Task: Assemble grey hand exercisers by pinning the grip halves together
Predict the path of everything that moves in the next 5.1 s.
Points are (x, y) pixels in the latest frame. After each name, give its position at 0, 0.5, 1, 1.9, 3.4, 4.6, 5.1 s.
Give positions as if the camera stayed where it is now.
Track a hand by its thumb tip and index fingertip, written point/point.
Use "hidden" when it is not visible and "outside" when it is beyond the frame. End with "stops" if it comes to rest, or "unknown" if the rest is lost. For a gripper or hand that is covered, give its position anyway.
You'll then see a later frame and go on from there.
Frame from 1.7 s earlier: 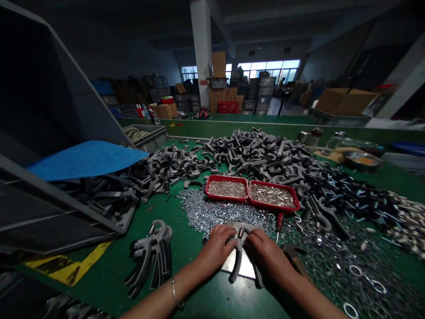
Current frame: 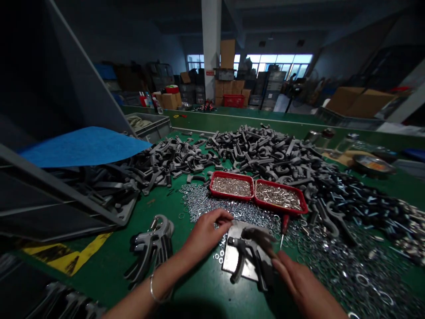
assembled grey hand exerciser: (247, 253) (249, 254) (249, 253) (248, 252) (203, 261) hidden hidden
wooden-handled hammer: (271, 253) (291, 257) (314, 262) (294, 230) hidden (380, 299) (350, 309)
left hand: (230, 223)/(233, 221) (246, 224)/(248, 229) (247, 228)/(247, 231) (241, 231)/(243, 226) (187, 252)/(192, 248) (209, 241)/(213, 237) unknown

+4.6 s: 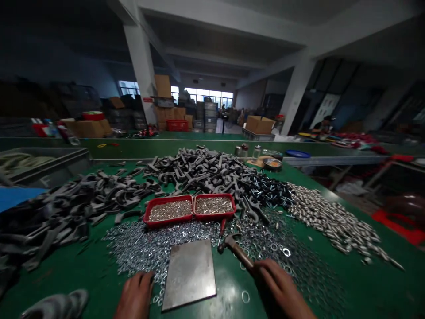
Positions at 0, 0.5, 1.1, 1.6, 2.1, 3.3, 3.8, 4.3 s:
wooden-handled hammer: (244, 257) (225, 275) stops
grey grip half with black handle: hidden hidden hidden hidden hidden hidden (137, 208) (140, 218)

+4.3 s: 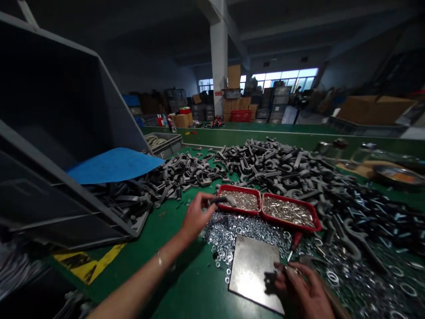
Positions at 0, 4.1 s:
grey grip half with black handle: (221, 200) (254, 285)
left hand: (214, 209)/(216, 203) (247, 257)/(247, 269)

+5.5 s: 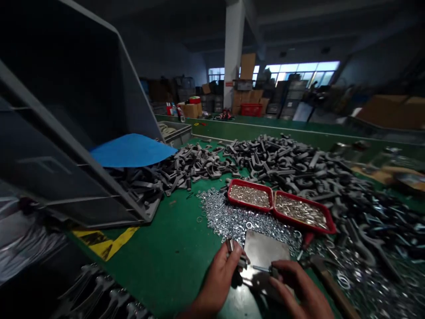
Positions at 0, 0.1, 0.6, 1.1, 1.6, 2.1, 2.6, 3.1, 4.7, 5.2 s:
wooden-handled hammer: (334, 290) (334, 290) (334, 290) (334, 290) (334, 290) (334, 290) (334, 290) (334, 290) (337, 285) (326, 282)
grey grip half with black handle: (239, 261) (246, 265) (266, 275) (269, 282) (259, 288) (257, 285) (265, 294) (265, 289) (258, 256) (262, 261)
metal coil spring: (230, 246) (236, 250) (255, 254) (263, 267) (254, 262) (251, 264) (260, 276) (263, 273) (272, 256) (273, 256)
adjusting screw with black knob: (267, 269) (268, 272) (279, 283) (278, 287) (271, 294) (268, 292) (271, 301) (274, 292) (264, 274) (264, 275)
left hand: (237, 246)/(242, 256) (247, 251)/(252, 263) (271, 259)/(272, 269) (273, 271)/(275, 274) (268, 272)/(267, 280) (264, 273)/(262, 282) (272, 283)/(270, 289) (270, 278)/(274, 281) (294, 208)/(290, 206) (263, 249)/(264, 254)
right hand: (274, 282)/(273, 272) (278, 285)/(276, 275) (290, 296)/(288, 287) (284, 292)/(274, 309) (275, 305)/(274, 306) (270, 307)/(268, 307) (278, 298)/outside (273, 302)/(271, 309) (348, 305)/(346, 304) unknown

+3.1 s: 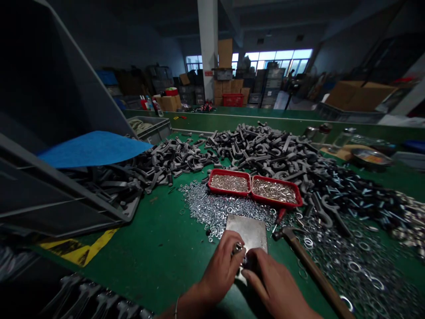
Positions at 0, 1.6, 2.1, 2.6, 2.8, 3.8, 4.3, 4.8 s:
wooden-handled hammer: (311, 267) (299, 246) (291, 245) (282, 244) (267, 244) (289, 253) stops
grey grip half with black handle: (240, 260) (237, 235) (240, 238) (240, 239) (240, 240) hidden hidden (245, 250)
grey hooked grip half: hidden hidden hidden hidden hidden hidden (244, 162) (232, 224)
metal coil spring: (238, 247) (249, 233) (250, 232) (249, 233) hidden hidden hidden (264, 235)
adjusting screw with black knob: (249, 261) (242, 249) (242, 249) (242, 248) (243, 250) hidden hidden hidden
left hand: (241, 249)/(244, 251) (267, 188)/(264, 186) (240, 227)/(241, 231) (246, 254)/(242, 214) (241, 255)/(240, 215) (236, 178)/(238, 178) (250, 161)/(248, 159) (227, 225)/(228, 211)
right hand: (243, 268)/(243, 274) (307, 259)/(306, 259) unknown

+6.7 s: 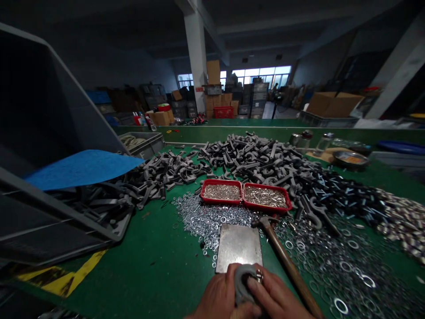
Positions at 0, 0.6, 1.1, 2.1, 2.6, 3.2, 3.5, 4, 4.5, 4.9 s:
wooden-handled hammer: (286, 261) (286, 261) (286, 261) (286, 261) (286, 261) (278, 234) (271, 245) (288, 255) (296, 271) (296, 271)
grey grip half with black handle: (252, 294) (240, 260) (240, 260) (240, 260) (239, 261) (241, 260) (244, 257) (244, 252) (242, 261) (241, 265)
grey hooked grip half: (240, 279) (236, 258) (233, 244) (233, 244) (236, 242) (246, 242) (240, 242) (239, 239) (253, 252) (252, 254)
metal coil spring: (258, 276) (248, 244) (248, 244) (248, 244) hidden hidden hidden (247, 240) (237, 238) (236, 240)
adjusting screw with black knob: hidden (254, 266) (254, 266) (254, 266) (254, 265) (255, 265) (254, 266) (255, 258) (228, 254) hidden
red-handled screwdriver: (274, 221) (274, 221) (274, 221) (274, 221) (274, 221) (274, 221) (274, 221) (274, 221) (280, 219) (287, 217)
left hand: (253, 301)/(245, 274) (252, 226)/(243, 220) (259, 198)/(257, 193) (251, 196)/(254, 196) (231, 235)/(230, 239) (243, 242)/(242, 245) (243, 261)/(238, 233) (244, 252)/(234, 224) (193, 155)/(190, 145) (243, 263)/(235, 243)

